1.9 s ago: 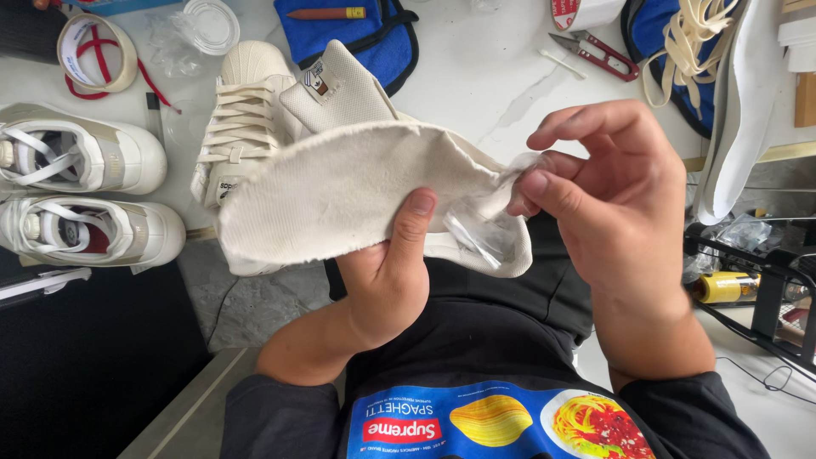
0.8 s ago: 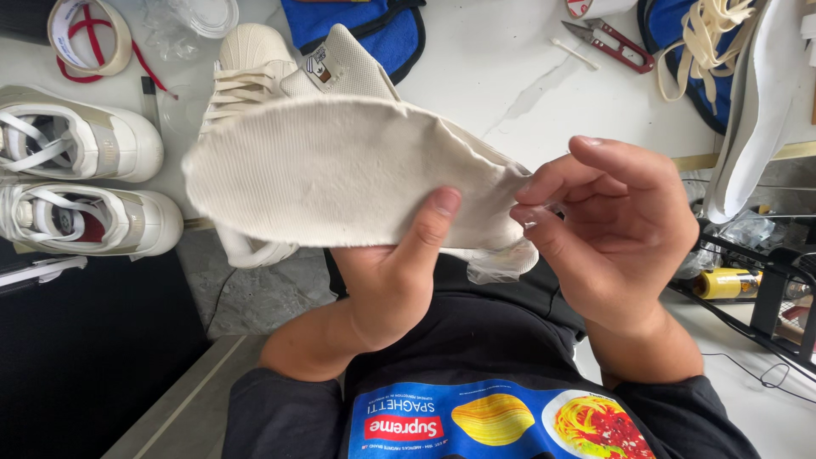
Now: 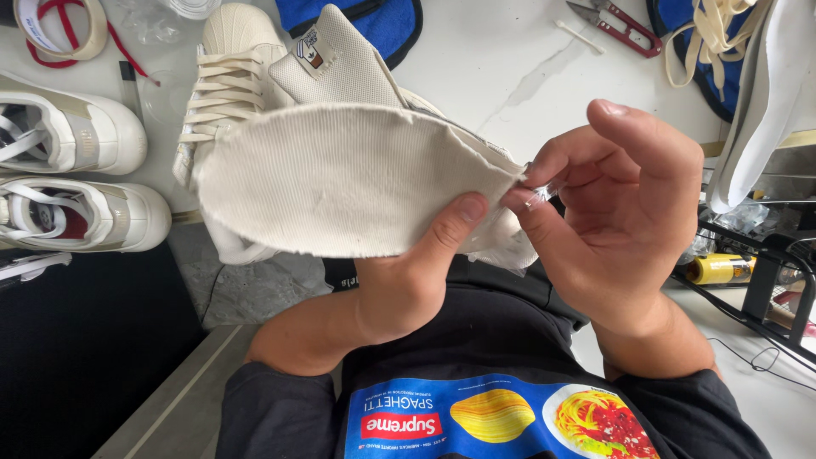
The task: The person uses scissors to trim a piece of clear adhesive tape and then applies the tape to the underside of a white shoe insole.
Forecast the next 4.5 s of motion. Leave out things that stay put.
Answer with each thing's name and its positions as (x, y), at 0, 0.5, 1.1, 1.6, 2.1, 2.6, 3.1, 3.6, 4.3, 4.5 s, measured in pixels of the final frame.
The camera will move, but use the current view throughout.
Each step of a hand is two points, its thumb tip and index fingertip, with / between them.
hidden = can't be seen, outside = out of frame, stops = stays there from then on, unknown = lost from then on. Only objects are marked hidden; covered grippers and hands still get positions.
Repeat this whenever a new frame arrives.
white shoe insole: (376, 182) (389, 167) (390, 169) (377, 153) (384, 168) (393, 183) (376, 209) (365, 194) (349, 138) (341, 134)
piece of clear adhesive tape: (516, 223) (518, 259) (515, 271) (580, 269) (535, 217) (564, 228) (552, 204) (516, 209) (516, 182) (514, 184)
left hand: (473, 206)/(473, 185) (463, 213)/(458, 173) (464, 215)/(455, 173) (408, 163)/(397, 115) (401, 177)/(428, 140) (367, 208)/(440, 159) (421, 273)/(495, 152) (402, 242)/(489, 159) (436, 155)/(456, 131) (427, 145)/(427, 118)
right hand: (516, 197)/(602, 116) (530, 236)/(614, 239) (521, 251)/(613, 284) (605, 233)/(739, 181) (540, 205)/(630, 144) (584, 193)/(690, 144) (542, 174)/(653, 57) (511, 176)/(543, 148) (514, 161)/(547, 139) (540, 163)/(552, 158)

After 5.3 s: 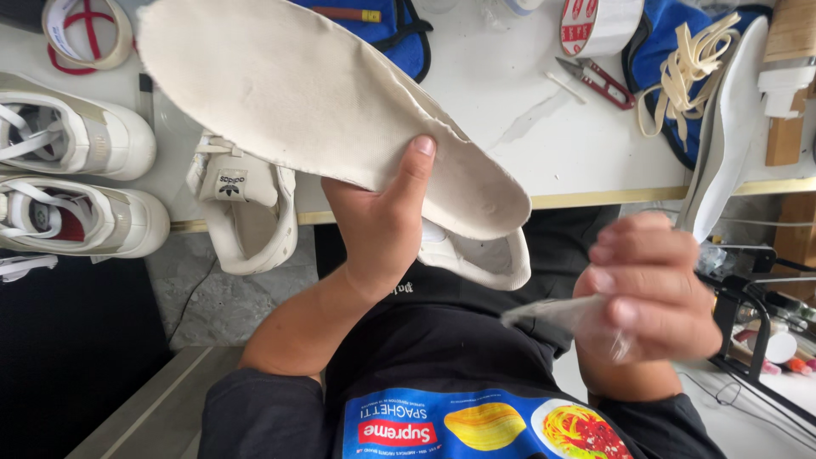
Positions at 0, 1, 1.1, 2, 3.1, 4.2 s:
white shoe insole: (338, 108) (368, 177) (380, 182) (348, 134) (326, 124) (337, 177)
piece of clear adhesive tape: (571, 319) (523, 236) (526, 239) (499, 216) (475, 267) (508, 229)
left hand: (427, 142)/(414, 127) (405, 192)/(417, 153) (409, 201)/(444, 171) (434, 182)/(452, 159) (436, 162)/(457, 158) (459, 209)/(483, 198)
right hand: (598, 326)/(613, 295) (517, 220)/(553, 198) (520, 220)/(559, 195) (497, 210)/(523, 203) (483, 275)/(488, 285) (520, 206)/(541, 201)

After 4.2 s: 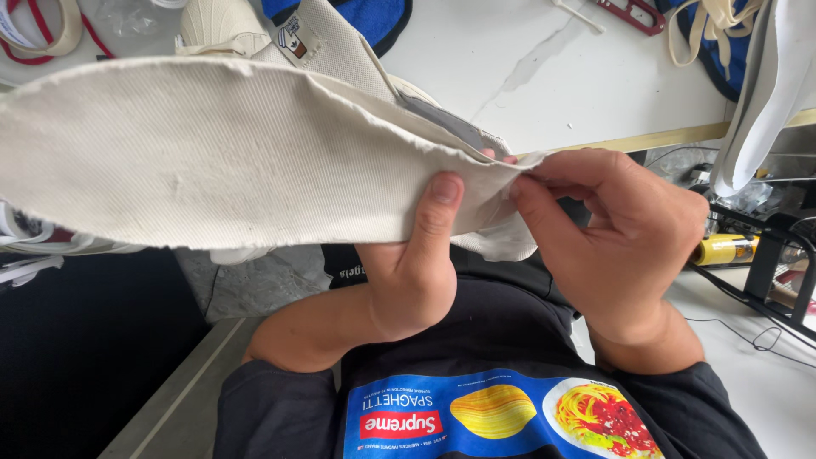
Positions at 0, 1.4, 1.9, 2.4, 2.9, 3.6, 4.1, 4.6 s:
white shoe insole: (306, 163) (301, 174) (307, 141) (281, 158) (286, 175) (349, 220) (368, 181) (337, 204)
piece of clear adhesive tape: (510, 204) (512, 237) (523, 254) (587, 242) (544, 252) (505, 243) (504, 247) (546, 309)
left hand: (450, 188)/(478, 171) (463, 203)/(486, 191) (454, 197)/(453, 176) (434, 185)/(445, 176) (415, 176)/(425, 157) (451, 199)/(467, 165) (436, 184)/(454, 182) (411, 182)/(414, 174)
right hand: (523, 176)/(547, 169) (526, 197)/(551, 190) (520, 220)/(540, 206) (641, 201)/(648, 197) (566, 214)/(582, 209) (512, 204)/(525, 193) (508, 208)/(530, 194) (547, 262)/(552, 253)

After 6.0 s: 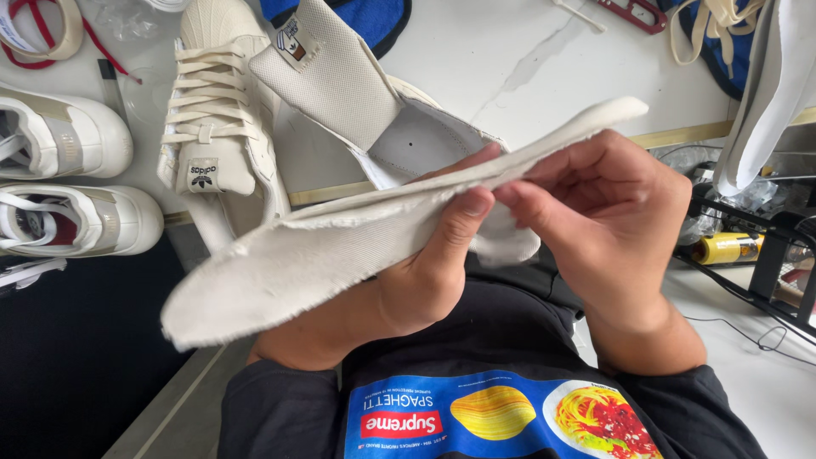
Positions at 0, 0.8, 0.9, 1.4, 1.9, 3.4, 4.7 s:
white shoe insole: (395, 223) (373, 205) (386, 196) (427, 216) (469, 229) (406, 156) (394, 207)
piece of clear adhesive tape: (500, 229) (578, 272) (597, 285) (502, 259) hidden (483, 232) (516, 249)
left hand: (481, 202)/(496, 161) (452, 137)/(497, 122) (445, 156)/(482, 147) (463, 204)/(482, 167) (485, 252)/(499, 180) (476, 176)/(471, 153) (437, 209)/(440, 176)
right hand: (508, 185)/(536, 176) (587, 216)/(578, 226) (611, 227)/(601, 226) (521, 221)/(534, 219) (516, 194)/(528, 175) (497, 186)/(550, 137) (531, 218)/(552, 219)

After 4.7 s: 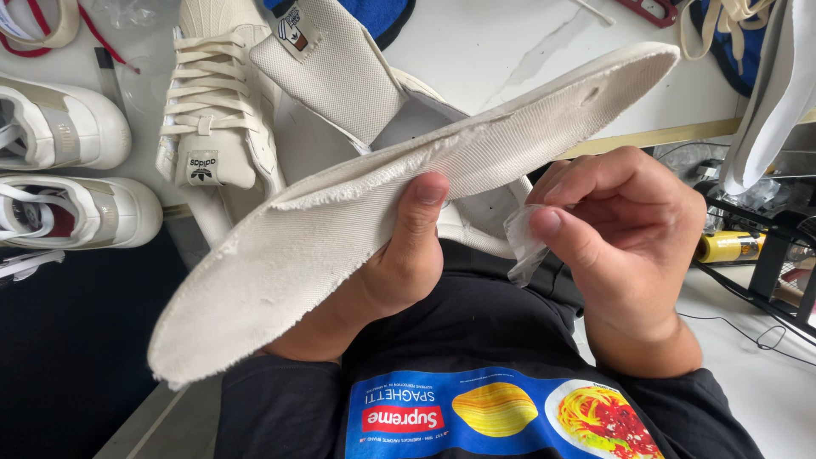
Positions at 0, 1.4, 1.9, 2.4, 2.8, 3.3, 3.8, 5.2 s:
white shoe insole: (402, 198) (368, 199) (389, 164) (401, 197) (400, 163) (376, 169) (367, 215) (352, 185)
piece of clear adhesive tape: (525, 242) (555, 243) (571, 251) (531, 243) (562, 261) (606, 261) (562, 244) (651, 108)
left hand: (445, 201)/(450, 168) (410, 202)/(437, 156) (391, 176)/(441, 154) (422, 204)/(459, 174) (397, 165)/(444, 152) (368, 169)/(426, 146) (375, 211)/(413, 164) (393, 183)/(446, 157)
right hand: (541, 211)/(562, 213) (570, 188)/(581, 179) (586, 198)/(588, 201) (546, 194)/(572, 186) (569, 197)/(570, 200) (620, 210)/(609, 206) (576, 215)/(612, 196) (619, 134)/(747, 101)

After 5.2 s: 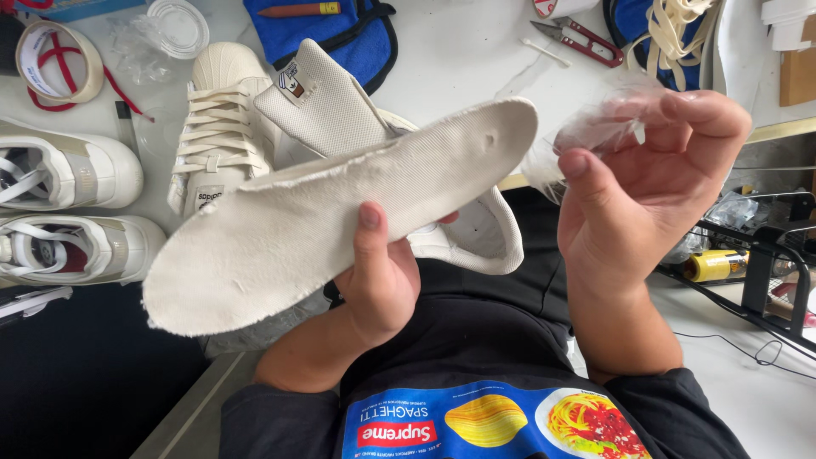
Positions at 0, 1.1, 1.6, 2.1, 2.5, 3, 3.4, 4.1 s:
white shoe insole: (338, 210) (422, 301) (439, 290) (438, 284) (444, 278) (457, 280) (434, 273) (463, 278)
piece of clear adhesive tape: (593, 130) (524, 197) (510, 196) (500, 193) (530, 200) (566, 227) (612, 190) (534, 198)
left hand: (373, 206)/(422, 181) (470, 239)/(463, 186) (470, 209)/(470, 201) (460, 202)/(466, 211) (457, 197)/(469, 213) (465, 204)/(468, 224) (442, 192)/(439, 213) (459, 215)/(470, 203)
right hand: (569, 153)/(669, 120) (491, 204)/(636, 88) (496, 210)/(490, 193) (487, 204)/(484, 191) (510, 202)/(501, 200) (545, 216)/(545, 227) (580, 213)/(575, 195) (495, 209)/(511, 186)

